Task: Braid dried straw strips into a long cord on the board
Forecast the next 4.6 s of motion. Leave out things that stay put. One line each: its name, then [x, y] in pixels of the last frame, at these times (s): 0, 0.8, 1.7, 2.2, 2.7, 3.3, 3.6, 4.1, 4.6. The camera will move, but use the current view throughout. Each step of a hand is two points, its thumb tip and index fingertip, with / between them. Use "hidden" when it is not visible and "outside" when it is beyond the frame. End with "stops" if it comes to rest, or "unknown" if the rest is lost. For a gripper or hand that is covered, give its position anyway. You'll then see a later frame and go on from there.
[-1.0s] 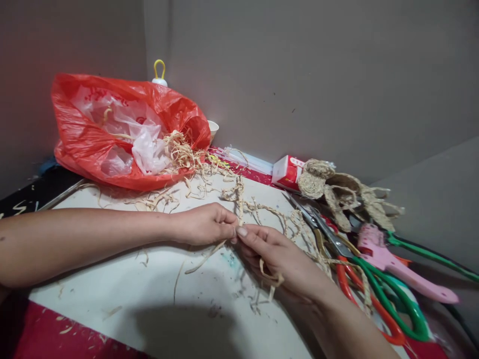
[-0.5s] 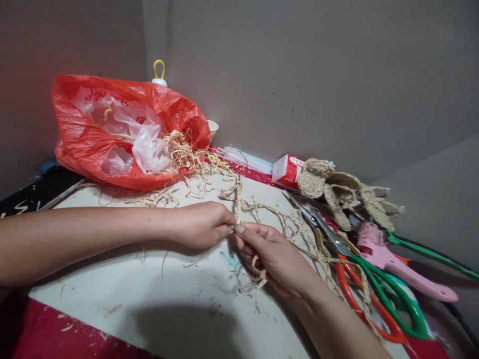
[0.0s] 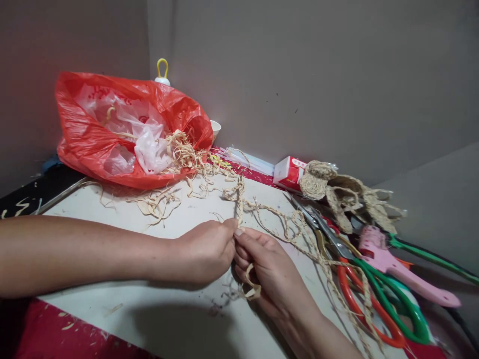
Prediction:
braided straw cord with loose strands: [239, 219] [237, 221] [235, 226] [240, 225] [239, 222] [242, 220] [244, 220] [249, 221] [254, 221]
left hand: [233, 244]/[237, 248] [233, 228]/[230, 242] [235, 235]/[230, 245] [245, 233]/[228, 237] [249, 238]/[238, 245] [249, 241]/[244, 252] [252, 238]/[241, 249] [232, 200]/[215, 206] [224, 129]/[218, 136]
right hand: [233, 226]/[245, 254] [234, 229]/[234, 244] [238, 241]/[243, 260] [225, 249]/[224, 260] [263, 287]/[262, 297] [237, 223]/[241, 245] [240, 224]/[250, 244] [247, 223]/[263, 240] [249, 227]/[266, 240]

